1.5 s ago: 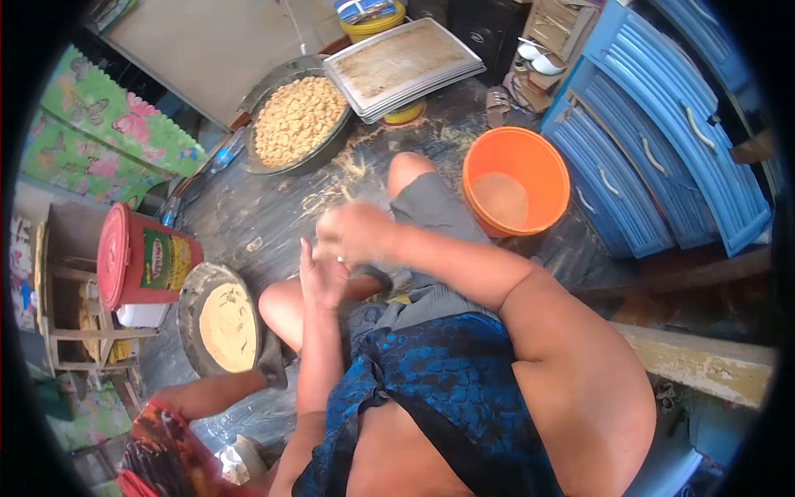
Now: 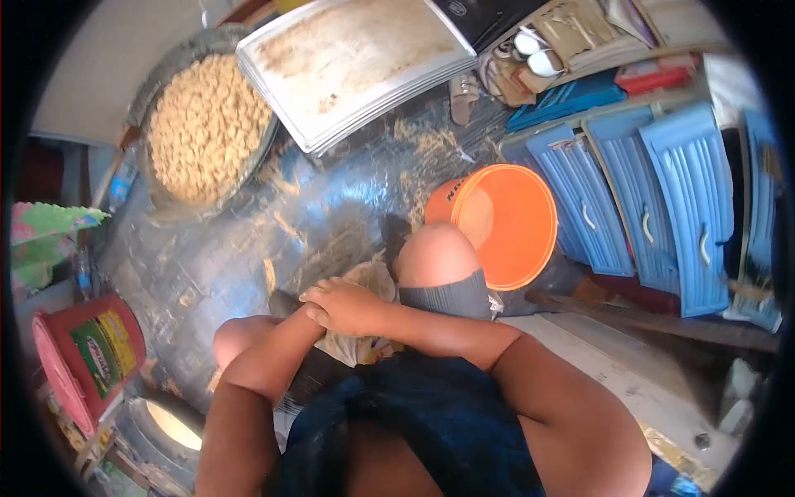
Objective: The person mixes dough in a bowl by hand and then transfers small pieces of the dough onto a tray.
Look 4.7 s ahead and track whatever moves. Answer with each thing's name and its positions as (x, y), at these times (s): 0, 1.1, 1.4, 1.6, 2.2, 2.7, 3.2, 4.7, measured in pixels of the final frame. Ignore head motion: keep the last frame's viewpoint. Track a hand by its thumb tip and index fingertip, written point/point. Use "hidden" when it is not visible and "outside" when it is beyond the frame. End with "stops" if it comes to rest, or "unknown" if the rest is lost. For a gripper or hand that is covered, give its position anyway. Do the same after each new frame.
orange plastic bucket: (497, 226) (497, 226) (497, 226) (486, 213) (493, 196) (506, 237) (505, 264) (462, 192)
large dark basin of dough pieces: (205, 127) (205, 127) (205, 127) (205, 127) (205, 127) (205, 127) (205, 127) (210, 145)
left hand: (369, 308)/(371, 281) (400, 372)/(400, 348) (402, 371)/(398, 351) (405, 370)/(403, 353) (395, 363)/(394, 351) (378, 342)/(376, 325) (422, 290)/(416, 264) (239, 212)/(239, 209)
right hand: (312, 322)/(305, 299) (524, 238)/(537, 216) (580, 248)/(576, 220) (524, 225)/(531, 209) (458, 228)/(457, 203) (444, 260)/(451, 228) (532, 261)/(539, 245) (444, 253)/(447, 231)

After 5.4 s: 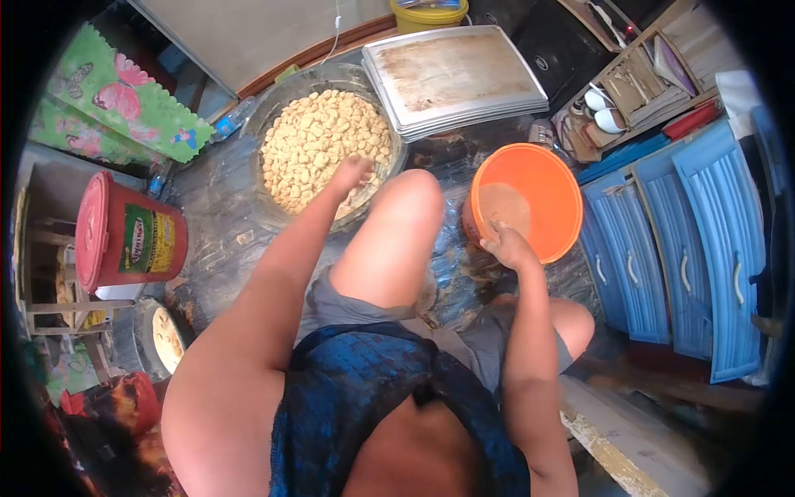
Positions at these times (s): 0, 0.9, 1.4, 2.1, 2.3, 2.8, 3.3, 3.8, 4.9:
stained metal baking tray: (453, 75) (453, 75) (477, 106) (513, 214) (511, 213) (527, 221) (539, 225) (532, 233) (532, 233)
left hand: (369, 159)/(370, 168) (389, 125)/(391, 131) (495, 151)/(493, 139) (485, 177)/(475, 162) (481, 177)/(478, 180) (484, 193)/(492, 184) (510, 197)/(502, 170) (395, 235)/(397, 214) (367, 183)/(358, 160)
right hand: (485, 245)/(494, 224) (515, 243)/(520, 220) (536, 219)/(556, 199) (547, 253)/(558, 254) (545, 251)/(548, 251) (563, 262)/(561, 262) (566, 265)/(567, 265) (585, 287)/(603, 269) (577, 299)/(586, 285)

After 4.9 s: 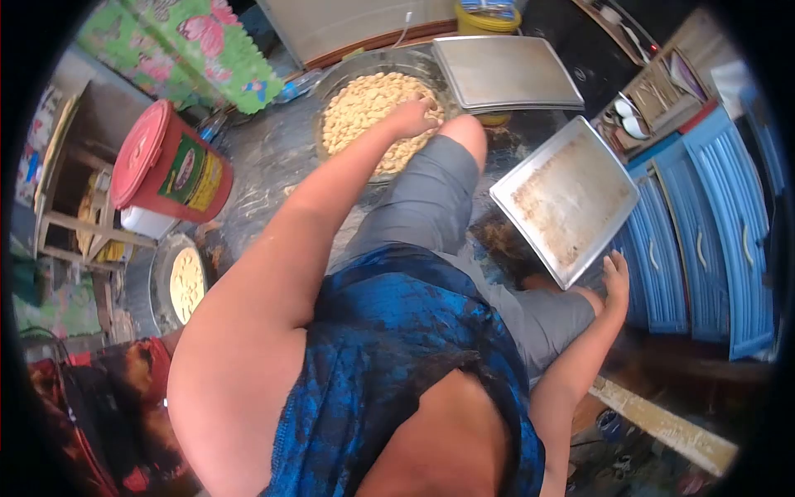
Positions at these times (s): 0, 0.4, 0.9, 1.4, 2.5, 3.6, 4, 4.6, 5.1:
stained metal baking tray: (566, 201) (566, 201) (569, 197) (573, 199) (572, 198) (571, 184) stops
large dark basin of dough pieces: (379, 118) (384, 120) (387, 123) (389, 122) (386, 126) (386, 134) stops
handful of dough pieces: hidden hidden hidden hidden hidden (394, 127) (401, 140) (487, 59) (579, 183)
left hand: (439, 124)/(432, 108) (387, 204)/(388, 176) (394, 195)/(390, 170) (405, 201)/(398, 186) (390, 200)/(389, 201) (385, 140)/(392, 123) (400, 141)/(390, 131) (484, 69)/(488, 48) (564, 191)/(569, 181)
right hand: (606, 259)/(613, 252) (595, 256)/(601, 248) (591, 246)/(597, 236) (596, 254)/(601, 245) (588, 253)/(591, 249) (393, 102)/(398, 95) (406, 129)/(419, 146) (498, 54)/(488, 55) (573, 189)/(588, 186)

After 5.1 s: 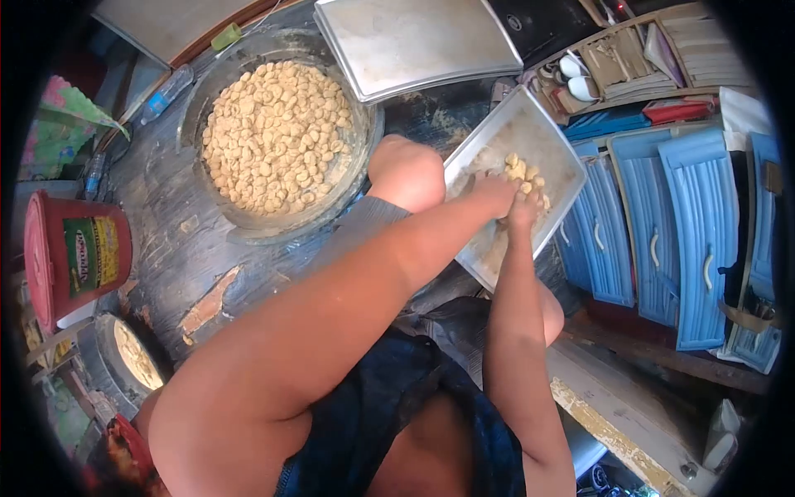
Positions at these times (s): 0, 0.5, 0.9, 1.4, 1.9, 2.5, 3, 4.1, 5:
handful of dough pieces: (524, 181) (517, 203) stops
handful of dough pieces: hidden hidden (285, 158) (286, 161) (317, 86) (523, 202) stops
left hand: (508, 202)/(514, 186) (328, 89)/(311, 78) (272, 168)/(254, 136) (262, 160)/(256, 146) (331, 104)/(314, 79) (506, 208)/(517, 191) (523, 126)/(528, 119) (532, 134)/(542, 131) (531, 115)/(535, 108)
right hand: (516, 189)/(534, 182) (323, 79)/(347, 58) (307, 165)/(318, 152) (305, 157)/(315, 148) (324, 63)/(309, 67) (527, 207)/(543, 199) (559, 147)/(558, 144) (544, 192)/(540, 182) (574, 170)/(574, 167)

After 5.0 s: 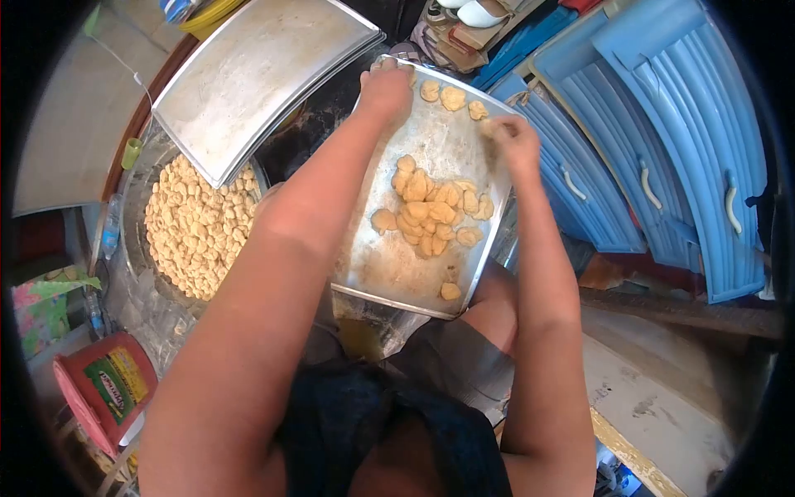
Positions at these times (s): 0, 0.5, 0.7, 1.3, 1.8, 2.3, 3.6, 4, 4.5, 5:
left hand: (402, 89)/(408, 75) (437, 124)/(441, 111) (419, 183)/(418, 172) (399, 101)/(409, 89) (398, 103)/(399, 91) (395, 94)/(401, 82) (453, 113)/(464, 102) (388, 202)/(397, 184) (388, 119)/(389, 100) (390, 112)/(390, 95)
right hand: (492, 129)/(493, 123) (496, 125)/(498, 112) (452, 171)/(448, 156) (435, 153)/(433, 141) (414, 131)/(419, 114) (457, 124)/(457, 114) (485, 162)/(478, 150) (492, 144)/(492, 134) (465, 183)/(464, 170) (416, 141)/(417, 125)

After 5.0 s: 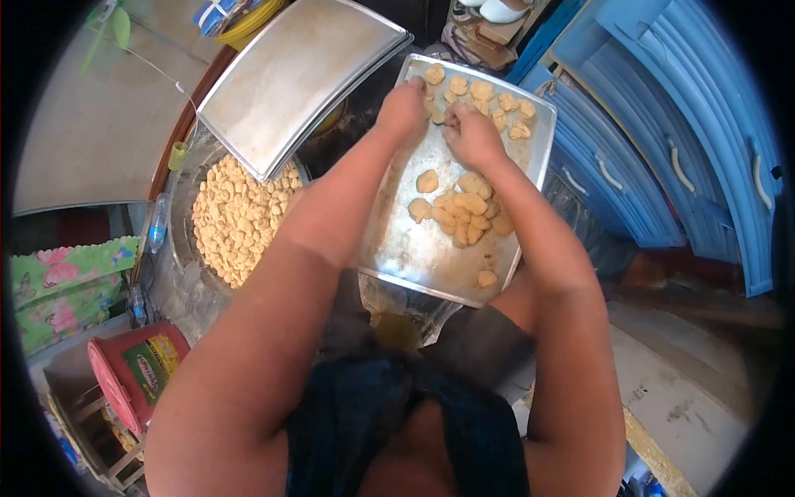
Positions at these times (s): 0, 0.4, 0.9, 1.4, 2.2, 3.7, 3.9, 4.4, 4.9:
left hand: (421, 107)/(420, 91) (429, 117)/(431, 87) (444, 120)/(451, 109) (468, 138)/(475, 125) (466, 109)/(472, 103) (430, 94)/(418, 85) (425, 101)/(420, 89) (414, 206)/(416, 186) (425, 121)/(429, 109)
right hand: (447, 132)/(447, 118) (473, 138)/(477, 121) (478, 168)/(476, 160) (494, 153)/(502, 138) (514, 142)/(516, 131) (470, 133)/(465, 116) (460, 132)/(452, 115) (463, 171)/(465, 160) (471, 170)/(470, 153)

